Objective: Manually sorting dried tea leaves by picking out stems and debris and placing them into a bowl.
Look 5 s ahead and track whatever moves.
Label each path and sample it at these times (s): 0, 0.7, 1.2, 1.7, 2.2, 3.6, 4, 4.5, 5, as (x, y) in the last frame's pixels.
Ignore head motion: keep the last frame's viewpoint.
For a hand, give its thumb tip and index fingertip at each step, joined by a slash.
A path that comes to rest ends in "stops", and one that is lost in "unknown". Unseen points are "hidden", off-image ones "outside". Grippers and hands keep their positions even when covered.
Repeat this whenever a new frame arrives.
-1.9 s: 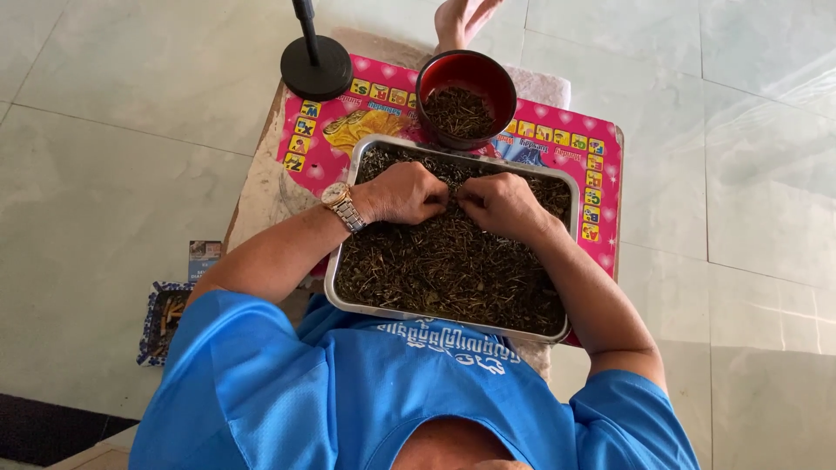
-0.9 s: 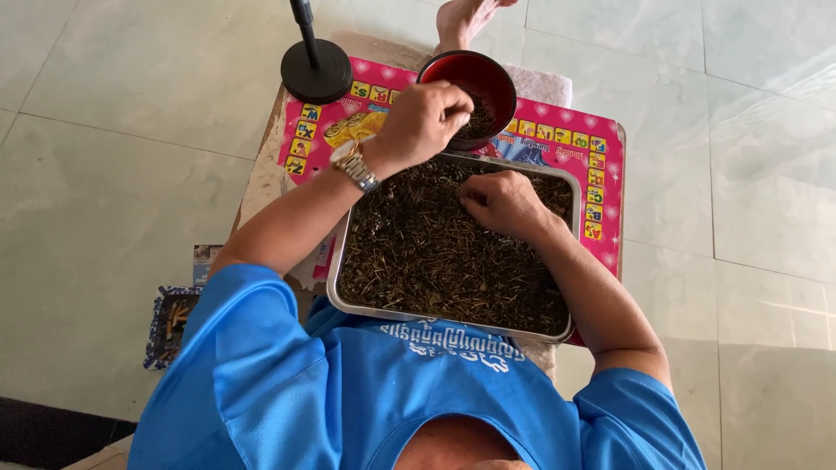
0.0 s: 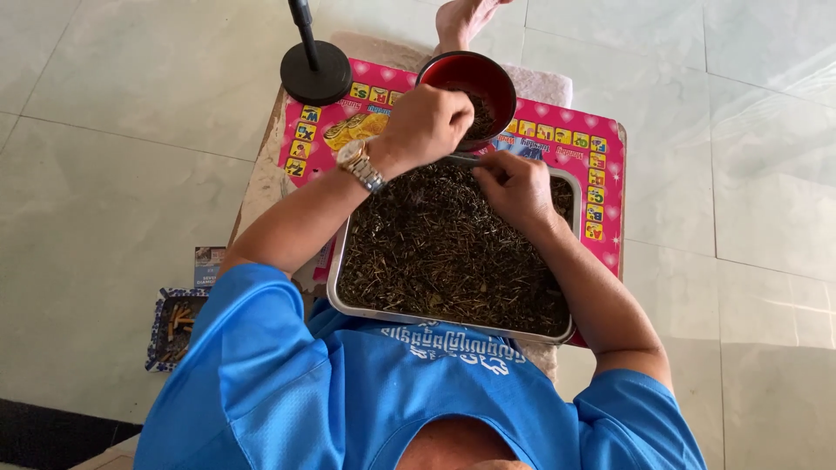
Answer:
thin tea stem: hidden hidden hidden (459, 190) (468, 193) (465, 98) hidden hidden hidden
left hand: (469, 115)/(463, 126) (450, 207)/(448, 202) (450, 201)/(449, 199) (456, 197)/(451, 192) (468, 198)/(465, 195) (459, 103)/(446, 121) (448, 194)/(438, 190) (446, 202)/(439, 197) (458, 197)/(460, 196)
right hand: (482, 172)/(481, 162) (461, 206)/(464, 197) (470, 208)/(469, 199) (468, 193)/(469, 188) (467, 191)/(465, 188) (469, 181)/(471, 178) (465, 204)/(467, 192) (464, 205)/(469, 199) (468, 188)/(465, 183)

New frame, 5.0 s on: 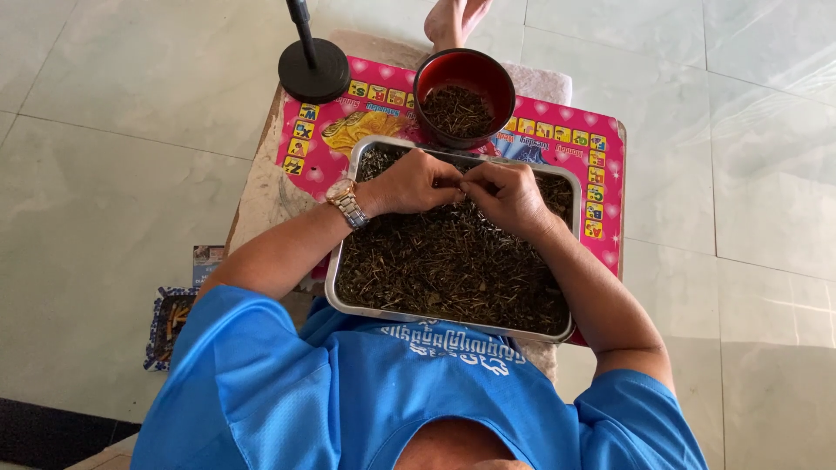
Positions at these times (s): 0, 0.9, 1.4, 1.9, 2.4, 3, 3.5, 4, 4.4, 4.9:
left hand: (458, 196)/(460, 194) (478, 139)/(479, 141) (448, 204)/(450, 196) (453, 195)/(445, 193) (447, 209)/(445, 205) (448, 206)/(450, 205) (456, 195)/(451, 193) (452, 174)/(447, 180) (447, 81)/(439, 107) (444, 216)/(443, 210)
right hand: (468, 187)/(465, 181) (463, 199)/(469, 188) (463, 207)/(465, 199) (466, 211)/(465, 203) (468, 208)/(472, 204) (465, 212)/(466, 206) (464, 189)/(464, 186) (472, 177)/(465, 172) (473, 184)/(468, 176) (461, 214)/(463, 205)

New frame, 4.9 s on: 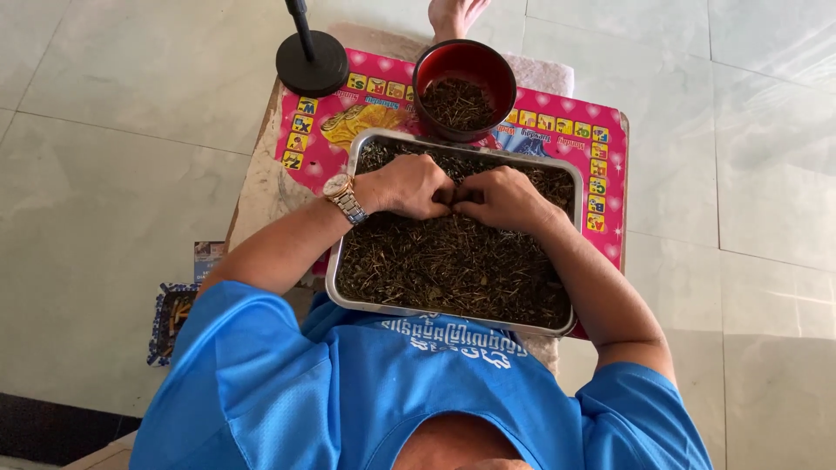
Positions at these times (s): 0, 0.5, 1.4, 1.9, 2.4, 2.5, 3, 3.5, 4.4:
thin tea stem: hidden hidden (458, 186) (459, 187) (458, 181) (458, 181) (468, 149) hidden hidden
left hand: (444, 212)/(444, 205) (446, 196)/(443, 190) (450, 192)/(453, 192) (457, 189)/(457, 181) (454, 185)/(457, 176) (452, 184)/(457, 174) (446, 146)/(457, 146) (460, 119)/(454, 132) (452, 190)/(451, 190)
right hand: (462, 209)/(464, 200) (468, 190)/(466, 185) (464, 188)/(465, 176) (462, 198)/(467, 188) (468, 194)/(466, 186) (468, 193)/(466, 186) (466, 194)/(469, 189) (466, 195)/(469, 184) (468, 187)/(465, 182)

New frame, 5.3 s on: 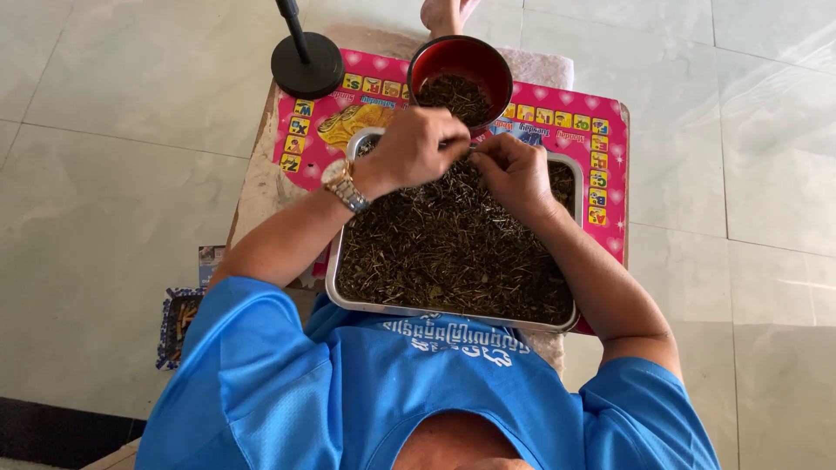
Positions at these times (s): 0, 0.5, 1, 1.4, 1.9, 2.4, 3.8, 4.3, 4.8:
left hand: (471, 138)/(465, 141) (460, 136)/(461, 141) (444, 180)/(433, 173) (446, 185)/(441, 186) (460, 177)/(458, 176) (462, 175)/(459, 172) (446, 189)/(441, 187) (447, 187)/(444, 181) (460, 179)/(457, 178)
right hand: (475, 159)/(478, 155) (474, 157)/(476, 146) (464, 190)/(466, 177) (468, 191)/(469, 184) (470, 179)/(472, 177) (471, 171)/(472, 173) (474, 188)/(477, 183) (470, 183)/(469, 178) (467, 169)/(470, 164)

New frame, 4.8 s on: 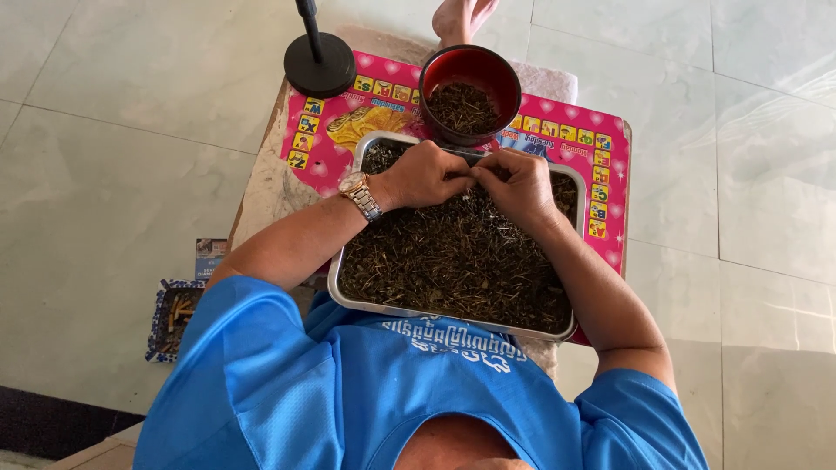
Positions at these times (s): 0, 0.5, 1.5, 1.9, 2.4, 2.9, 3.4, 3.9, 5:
left hand: (466, 183)/(464, 182) (472, 159)/(472, 155) (467, 167)/(456, 168) (450, 194)/(443, 187) (451, 195)/(449, 192) (463, 179)/(455, 177) (471, 74)/(462, 88) (453, 196)/(454, 192) (417, 274)/(442, 278)
right hand: (474, 173)/(477, 169) (481, 168)/(483, 169) (472, 197)/(475, 190) (474, 186)/(476, 175) (469, 195)/(473, 188) (471, 193)/(474, 191) (475, 194)/(475, 193) (468, 197)/(473, 191) (468, 194)/(472, 191)

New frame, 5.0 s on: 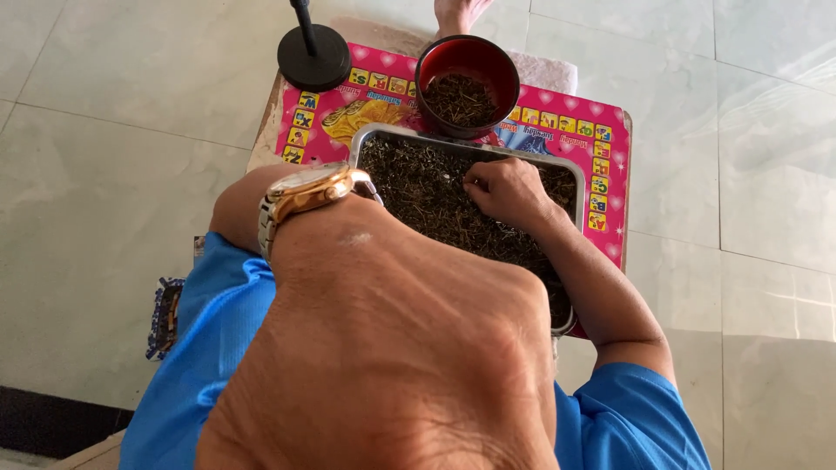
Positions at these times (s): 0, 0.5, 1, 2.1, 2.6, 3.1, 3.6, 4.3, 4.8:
left hand: (417, 269)/(442, 273) (465, 279)/(482, 284) (528, 279)/(526, 283) (452, 184)/(440, 187) (437, 198)/(425, 186) (429, 202)/(421, 197) (438, 197)/(430, 195) (482, 105)/(482, 114) (470, 164)/(475, 170)
right hand: (469, 188)/(473, 185) (468, 187)/(472, 183) (470, 187)/(473, 181) (469, 183)/(470, 177) (470, 188)/(470, 178) (468, 208)/(477, 197) (472, 203)/(475, 192) (481, 187)/(477, 184) (473, 170)/(481, 163)

